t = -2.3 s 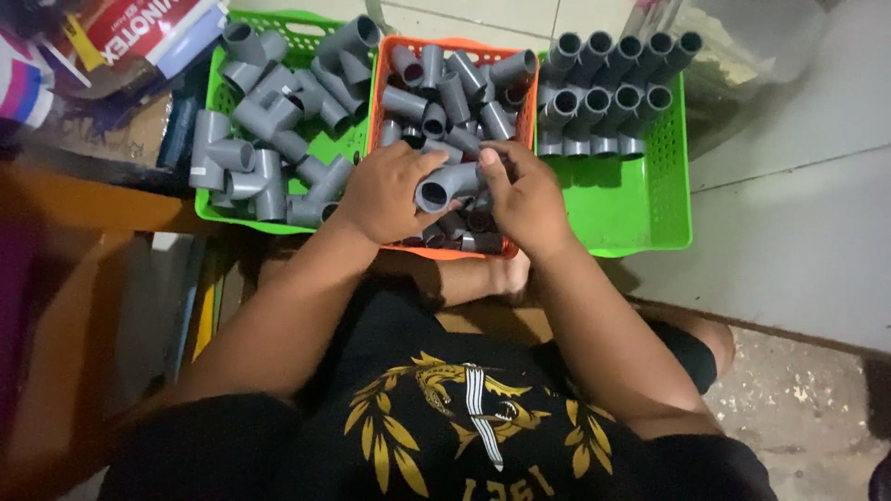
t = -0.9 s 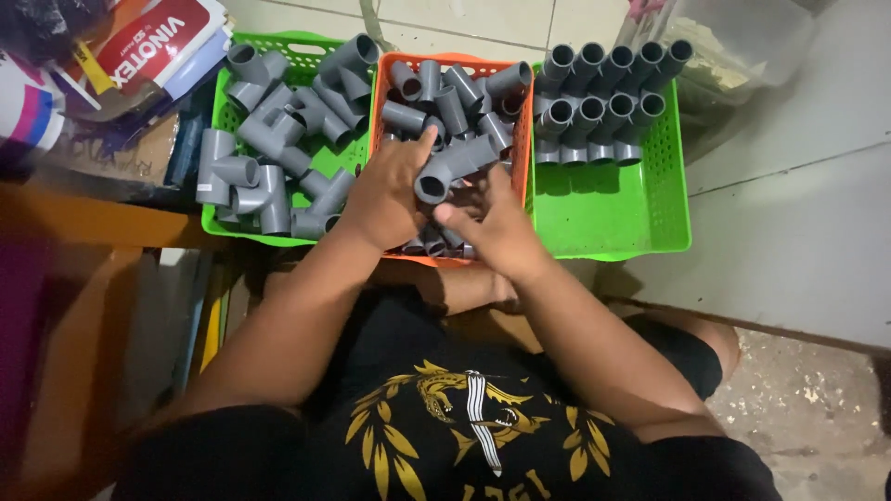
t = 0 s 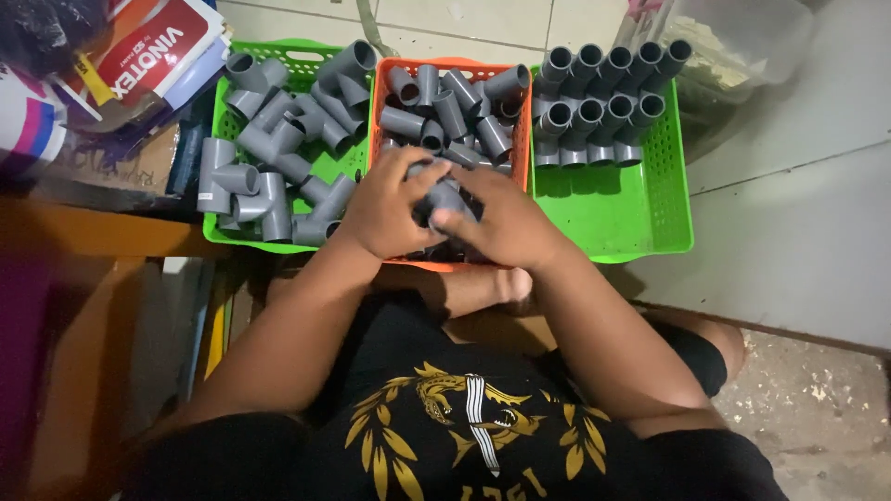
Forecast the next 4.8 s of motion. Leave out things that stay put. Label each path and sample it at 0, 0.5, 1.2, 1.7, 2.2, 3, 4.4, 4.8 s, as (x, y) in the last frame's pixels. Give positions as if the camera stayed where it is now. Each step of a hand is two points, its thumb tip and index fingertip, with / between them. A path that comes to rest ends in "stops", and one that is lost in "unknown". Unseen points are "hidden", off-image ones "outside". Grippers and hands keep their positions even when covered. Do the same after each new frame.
grey PVC tee fitting: (441, 198) (425, 167) (429, 168) (427, 167) (433, 170) stops
left hand: (451, 222)/(447, 166) (432, 175)/(414, 144) (436, 175)/(418, 144) (427, 178)/(405, 161) (430, 178)/(398, 174) (432, 177)/(403, 165) (439, 178)/(411, 163) (442, 178)/(410, 159)
right hand: (441, 214)/(447, 170) (488, 208)/(488, 177) (498, 190)/(495, 177) (506, 175)/(517, 175) (499, 181)/(514, 187) (469, 195)/(479, 179) (484, 192)/(489, 156) (482, 190)/(490, 155)

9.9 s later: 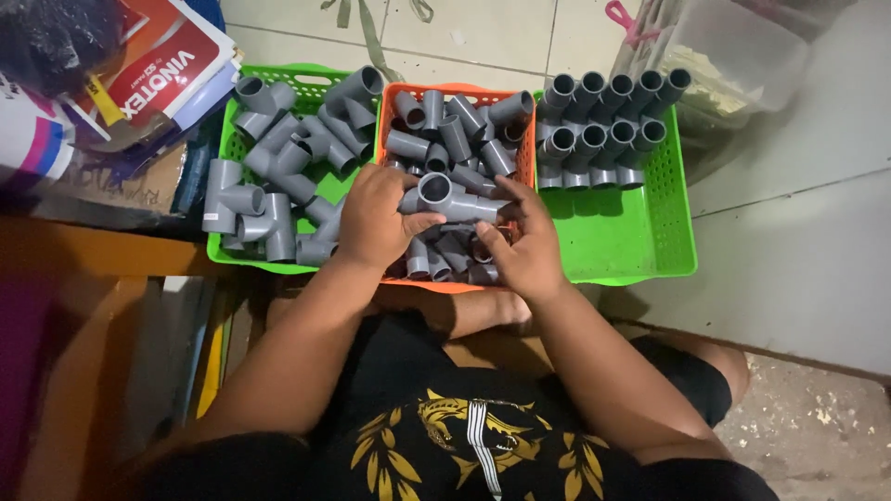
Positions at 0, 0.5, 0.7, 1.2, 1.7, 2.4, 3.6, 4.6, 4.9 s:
right hand: (485, 224)/(500, 177) (486, 223)/(500, 179) (489, 217)/(496, 181) (480, 221)/(494, 177) (493, 212)/(494, 178) (485, 229)/(503, 180) (488, 222)/(497, 181) (485, 214)/(485, 196) (482, 224)/(490, 190)

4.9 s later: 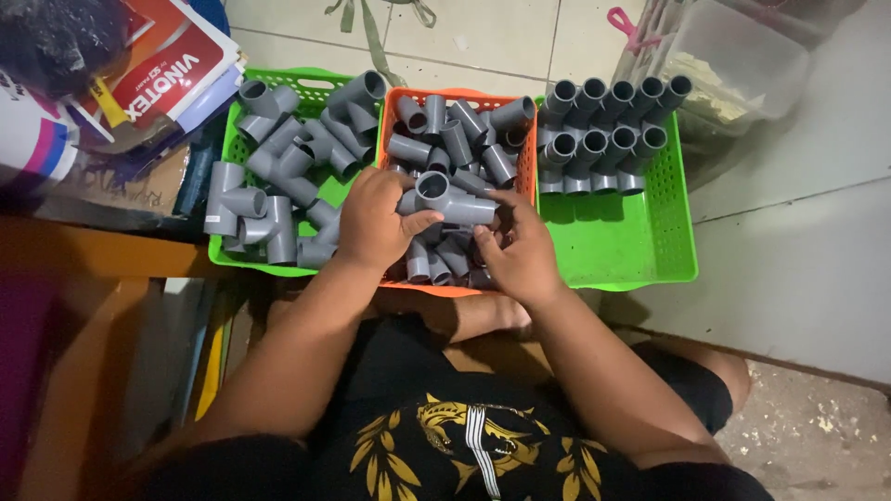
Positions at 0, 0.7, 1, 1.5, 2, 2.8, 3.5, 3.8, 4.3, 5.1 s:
right hand: (483, 229)/(490, 195) (477, 220)/(487, 198) (476, 225)/(484, 205) (482, 223)/(484, 214) (481, 226)/(487, 202) (494, 219)/(487, 197) (483, 227)/(493, 187) (482, 232)/(498, 185) (491, 223)/(496, 191) (323, 374)/(309, 321)

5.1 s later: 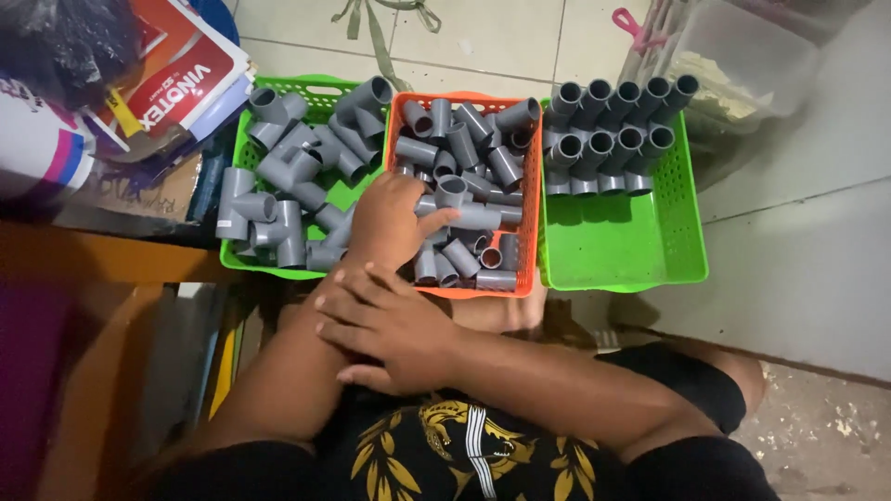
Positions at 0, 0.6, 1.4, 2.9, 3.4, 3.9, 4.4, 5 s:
right hand: (333, 378)/(320, 325) (490, 221)/(493, 183) (490, 220)/(495, 185) (501, 216)/(498, 191) (495, 226)/(510, 188) (503, 215)/(501, 191) (496, 221)/(501, 185) (497, 219)/(493, 191)

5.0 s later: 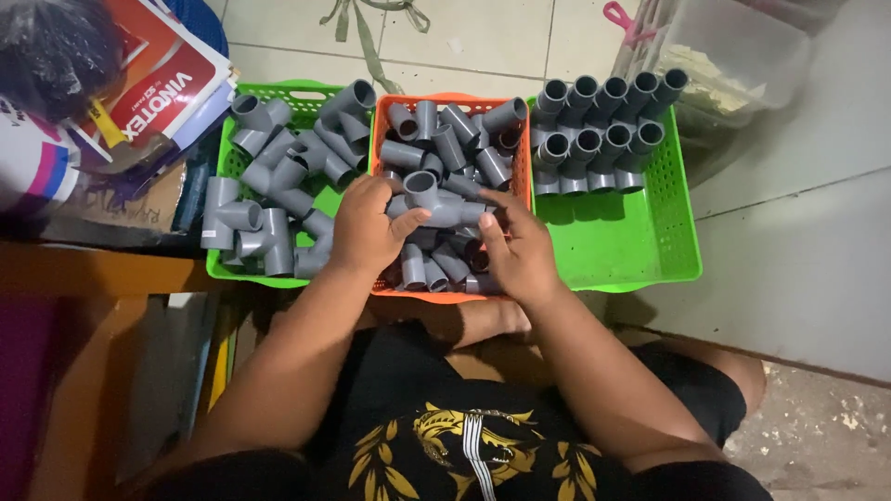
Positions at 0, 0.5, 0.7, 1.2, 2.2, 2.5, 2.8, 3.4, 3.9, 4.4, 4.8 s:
grey PVC tee fitting: (432, 203) (430, 202) (429, 206) (432, 210) (444, 216) (441, 203) (443, 209) (444, 220) (443, 211) (447, 228) (460, 236)
short grey PVC pipe piece: (473, 213) (474, 212) (471, 216) (479, 221) (487, 215) (492, 213) (495, 212) (497, 215) (488, 216) (497, 224) (508, 247)
left hand: (433, 211)/(401, 192) (428, 209)/(399, 192) (430, 211)/(401, 192) (441, 228)/(408, 195) (425, 213)/(436, 190) (431, 215)/(404, 184) (425, 222)/(402, 195) (410, 214)/(399, 202) (427, 217)/(410, 195) (392, 183)/(421, 202) (414, 204)/(426, 211)
right hand: (483, 221)/(478, 192) (471, 227)/(479, 195) (475, 219)/(479, 209) (484, 222)/(483, 210) (484, 215)/(483, 193) (488, 217)/(484, 198) (494, 219)/(491, 199) (501, 215)/(498, 195) (488, 204)/(476, 209) (486, 242)/(481, 237) (502, 217)/(490, 230)

